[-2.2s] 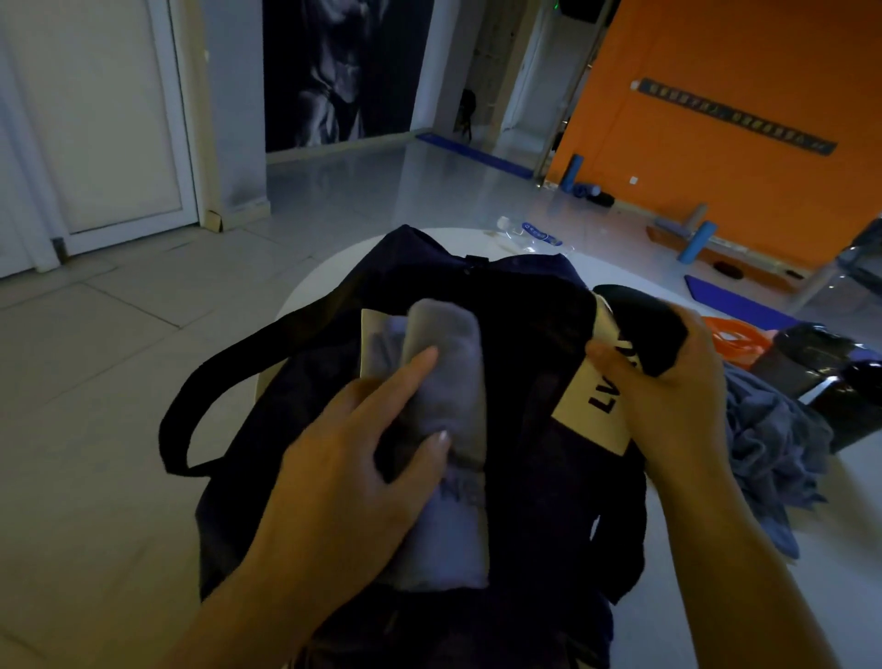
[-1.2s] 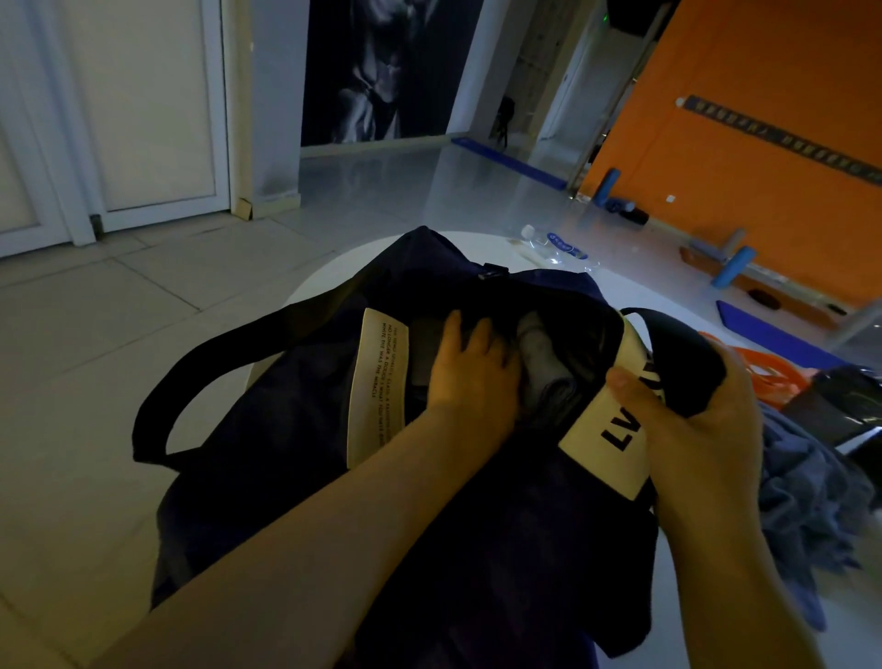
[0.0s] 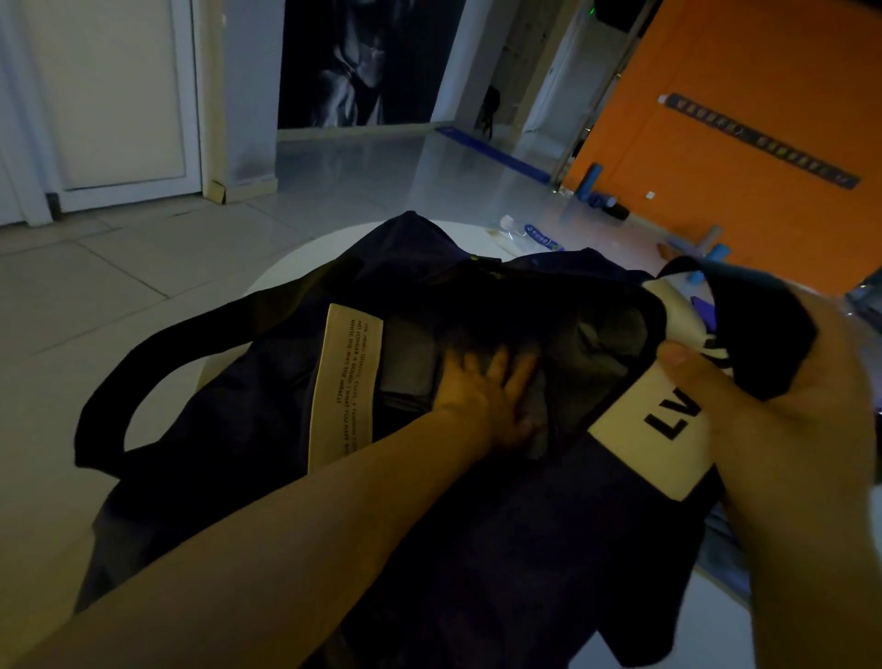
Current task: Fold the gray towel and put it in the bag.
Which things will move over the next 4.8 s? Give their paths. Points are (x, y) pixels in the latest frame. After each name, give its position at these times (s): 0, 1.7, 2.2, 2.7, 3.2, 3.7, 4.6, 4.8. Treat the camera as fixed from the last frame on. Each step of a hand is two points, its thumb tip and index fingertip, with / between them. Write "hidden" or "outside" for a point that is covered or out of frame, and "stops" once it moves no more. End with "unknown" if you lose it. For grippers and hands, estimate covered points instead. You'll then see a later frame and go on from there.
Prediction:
navy duffel bag: hidden (431, 462) (425, 481) (392, 491) (385, 462) (380, 295) (429, 291) (429, 291)
rolled gray towel: (503, 386) (487, 383) (500, 403) (473, 404) (473, 404) (473, 404) hidden hidden
gray Yoga Fitness towel: (768, 508) (768, 508) (768, 508) (768, 508) (768, 508) (768, 508) (768, 508) outside
left hand: (526, 417)/(521, 352) (560, 406)/(560, 351) (496, 449)/(507, 374) (386, 550)/(382, 459) (382, 510)/(363, 405) (382, 296)/(375, 259) (645, 523)/(610, 466) (654, 533)/(617, 470)

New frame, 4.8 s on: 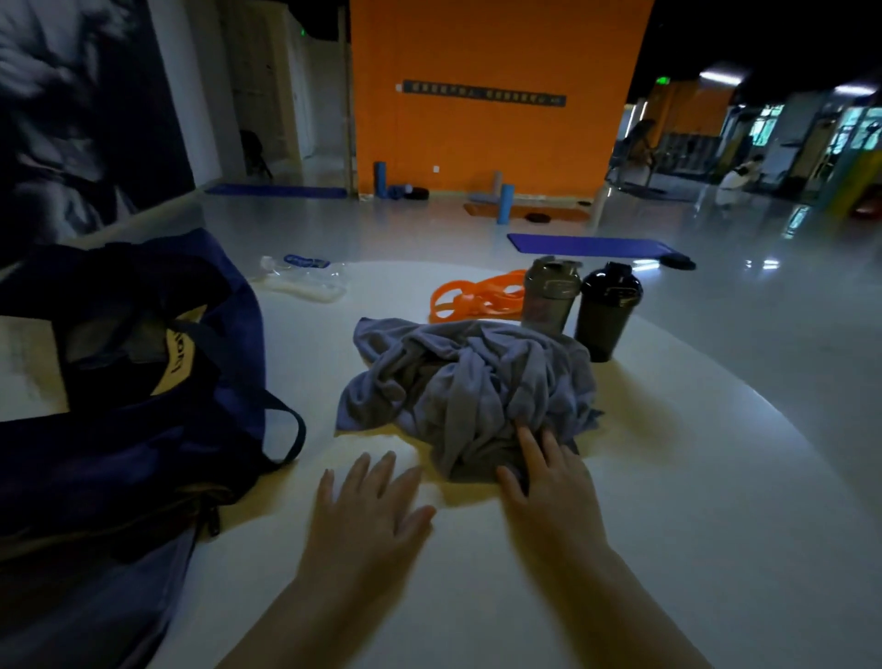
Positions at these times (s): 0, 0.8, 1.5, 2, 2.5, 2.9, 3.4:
gray Yoga Fitness towel: (475, 386) (464, 385) (502, 400) (505, 397) (483, 374) (495, 383) (564, 513)
left hand: (435, 508)/(418, 454) (495, 468)/(485, 409) (481, 459)/(477, 424) (443, 419)/(456, 397) (430, 292)/(435, 298) (439, 134)/(433, 159) (403, 229)/(386, 228)
right hand: (501, 464)/(521, 422) (505, 364)/(524, 348) (713, 439)/(709, 431) (538, 459)/(539, 421) (526, 402)/(498, 407) (794, 193)/(749, 208) outside

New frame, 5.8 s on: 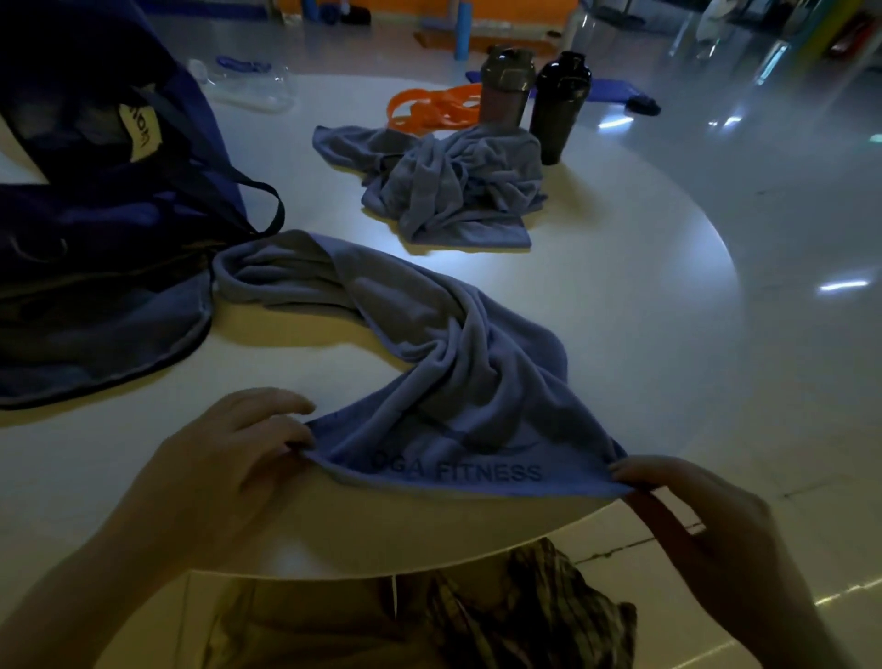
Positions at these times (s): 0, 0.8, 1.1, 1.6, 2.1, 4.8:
gray Yoga Fitness towel: (441, 372) (444, 115) outside hidden hidden (429, 280)
left hand: (298, 461)/(317, 444) outside outside unknown
right hand: (629, 493)/(609, 468) outside outside unknown

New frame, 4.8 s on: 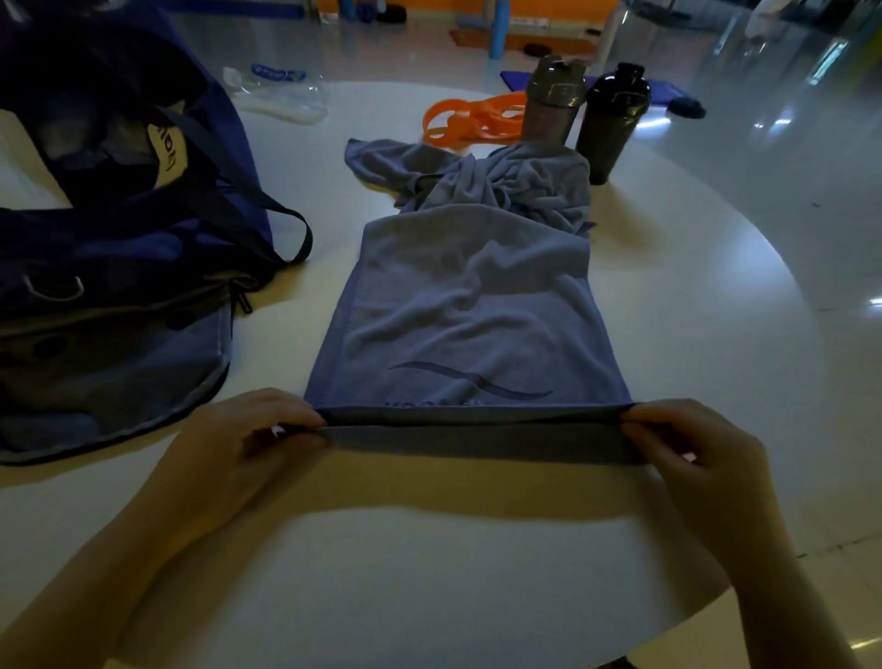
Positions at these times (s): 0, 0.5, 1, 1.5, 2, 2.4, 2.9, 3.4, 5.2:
gray Yoga Fitness towel: (471, 338) (468, 340) (470, 343) (479, 290) (507, 49) (512, 126) (544, 129) (569, 230) hidden
left hand: (321, 439)/(328, 418) (315, 426)/(316, 406) (299, 432)/(312, 384) (278, 254)/(284, 252) outside outside outside outside unknown
right hand: (634, 425)/(624, 414) (629, 439)/(626, 437) (638, 433)/(630, 416) (690, 256)/(698, 255) outside outside outside outside unknown

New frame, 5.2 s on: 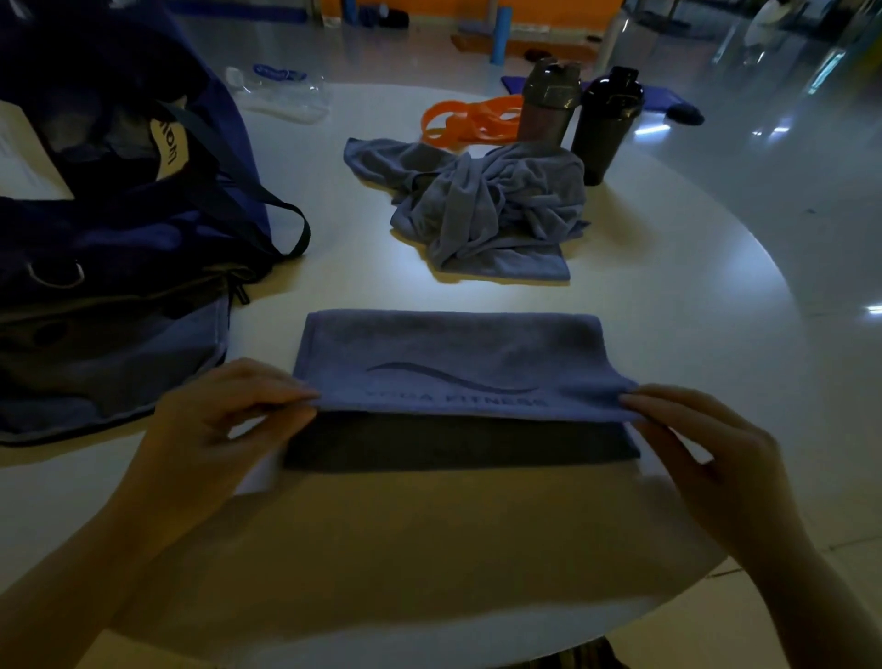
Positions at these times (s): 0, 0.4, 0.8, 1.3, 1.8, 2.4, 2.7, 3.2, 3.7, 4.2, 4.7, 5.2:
gray Yoga Fitness towel: hidden hidden hidden (475, 442) (471, 457) (461, 458) (413, 441) (492, 430) (499, 438) (492, 447) (481, 457) (474, 452)

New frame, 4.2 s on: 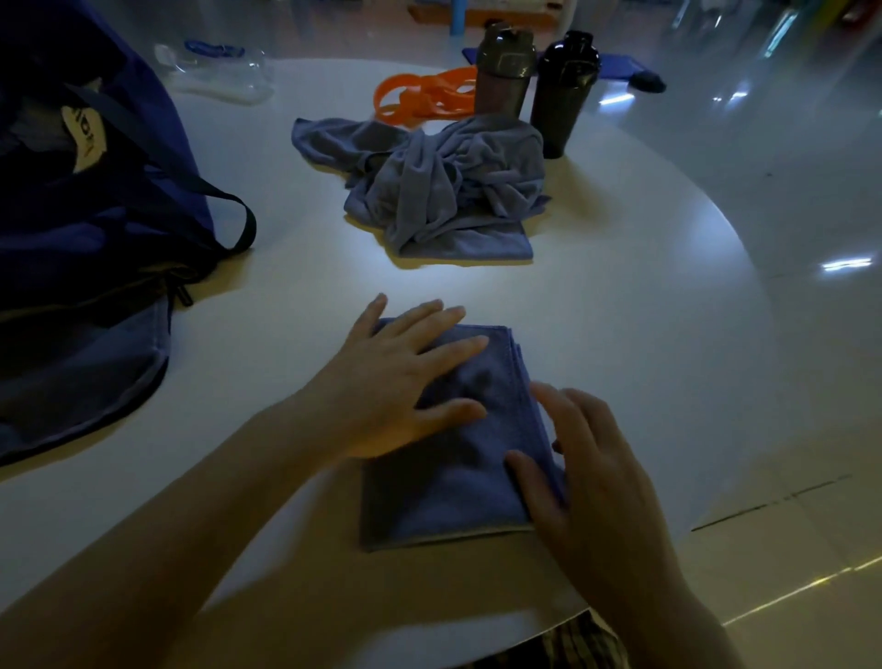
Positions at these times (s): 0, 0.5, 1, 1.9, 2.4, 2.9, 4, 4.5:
gray Yoga Fitness towel: (455, 439) (444, 450) (439, 444) (464, 443) (484, 429) (520, 403) (457, 461) (411, 413)
left hand: (481, 401)/(488, 323) (424, 415)/(412, 329) (403, 347)/(412, 305) (528, 400)/(537, 340) unknown
right hand: (497, 456)/(521, 391) (506, 449)/(517, 397) (503, 437)/(525, 441) (549, 415)/(564, 422) unknown

